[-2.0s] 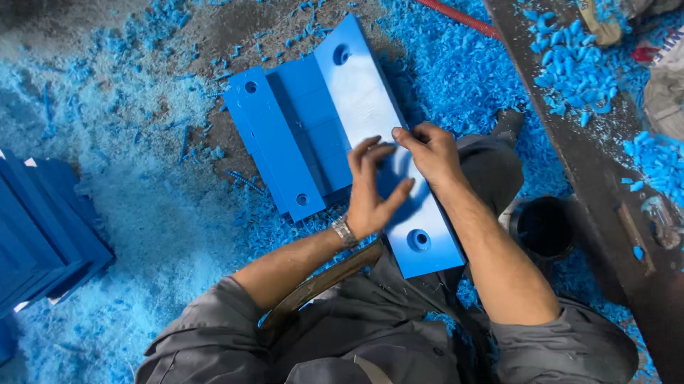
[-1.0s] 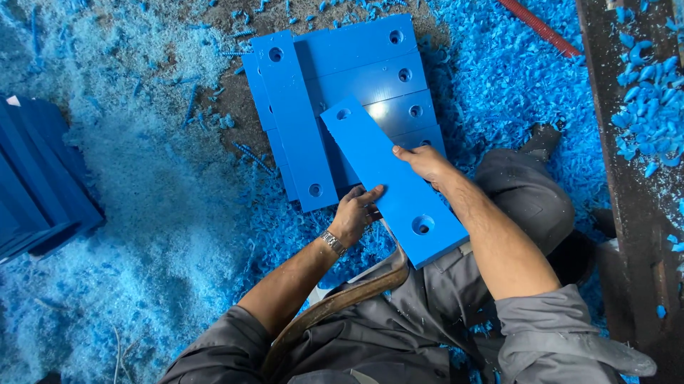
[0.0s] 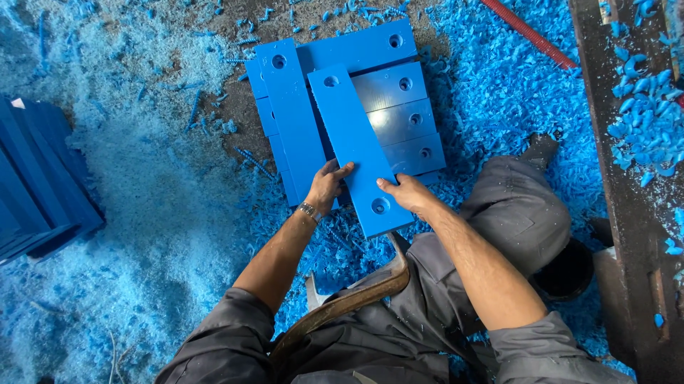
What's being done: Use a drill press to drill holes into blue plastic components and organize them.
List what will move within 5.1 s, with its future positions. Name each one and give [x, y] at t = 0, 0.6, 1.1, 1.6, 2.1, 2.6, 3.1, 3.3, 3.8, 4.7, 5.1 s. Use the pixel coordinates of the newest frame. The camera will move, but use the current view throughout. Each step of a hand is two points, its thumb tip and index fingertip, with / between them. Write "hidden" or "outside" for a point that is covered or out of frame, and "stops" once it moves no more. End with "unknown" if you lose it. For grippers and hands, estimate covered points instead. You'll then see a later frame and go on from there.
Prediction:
blue plastic plate with two holes: [358, 148] [338, 109] [338, 115] [335, 114] [321, 100] [323, 97] [337, 111] stops
left hand: [350, 164]/[340, 161] [355, 138]/[321, 134] [380, 156]/[320, 136] [370, 162]/[318, 140] [368, 98]/[354, 48] [359, 83]/[352, 20] [359, 146]/[362, 118] [365, 170]/[367, 138] [336, 149]/[312, 128] [424, 162]/[399, 155] [557, 280]/[542, 266]
right hand: [378, 181]/[381, 183] [373, 170]/[373, 178] [373, 191]/[373, 189] [375, 197]/[379, 185] [376, 205]/[384, 193] [365, 191]/[376, 180] [362, 204]/[372, 195] [370, 204]/[377, 195] [477, 247]/[486, 236] outside outside

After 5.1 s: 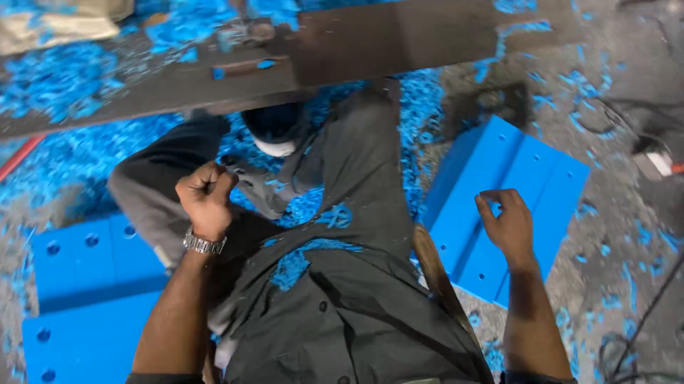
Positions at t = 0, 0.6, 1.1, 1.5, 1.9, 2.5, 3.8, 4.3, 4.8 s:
blue plastic plate with two holes: [511, 213] [518, 214] [503, 217] [537, 212] [329, 155] [151, 176] [156, 131] [148, 129] [163, 119]
left hand: [230, 174]/[210, 192] [321, 165]/[305, 161] [320, 180]/[305, 167] [322, 175]/[310, 152] [326, 174]/[343, 116] [187, 216]/[134, 144] [193, 175]/[151, 96] [216, 151]/[161, 86] [237, 137]/[184, 70]
right hand: [476, 203]/[481, 197] [475, 221]/[522, 246] [491, 226]/[493, 239] [512, 242]/[529, 227] [366, 200]/[363, 124] [289, 56]/[281, 24] [298, 60]/[294, 46] outside unknown

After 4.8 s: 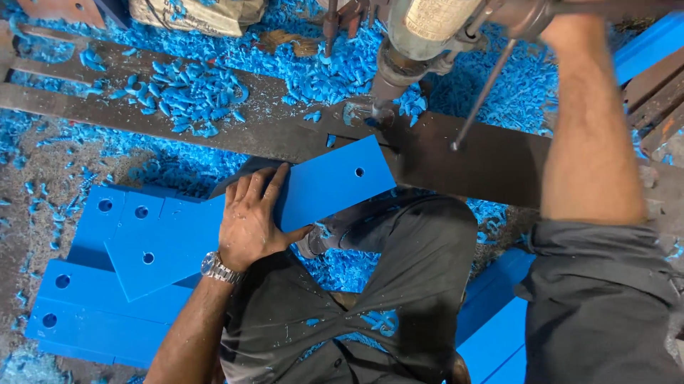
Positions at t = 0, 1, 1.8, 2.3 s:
blue plastic plate with two holes: [254, 215] [293, 171] [295, 179] [295, 180]
metal drill press feed handle: [523, 74] [524, 47] [546, 42] [555, 49]
left hand: [308, 231]/[285, 165] [340, 182]/[329, 121] [373, 168]/[334, 107] [373, 170]/[337, 105]

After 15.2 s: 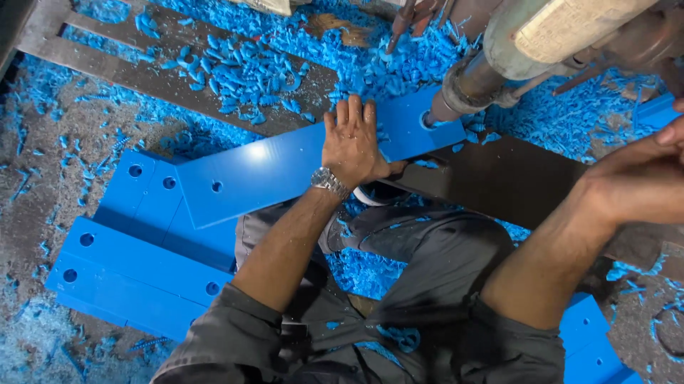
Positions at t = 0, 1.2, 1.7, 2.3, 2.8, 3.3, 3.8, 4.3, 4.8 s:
blue plastic plate with two holes: [322, 155] [322, 152] [323, 152] [321, 202] [349, 281] [349, 280] [350, 274] [354, 274] [349, 278]
metal drill press feed handle: [641, 51] hidden [620, 47] [607, 78] [578, 153] hidden hidden hidden hidden
left hand: [402, 161]/[365, 95] [400, 160]/[366, 99] [398, 163]/[364, 101] [395, 234]/[386, 162] [420, 319]/[421, 246] [409, 231]/[397, 196] [432, 272]/[405, 249] [417, 275]/[408, 250] [436, 274]/[407, 254]

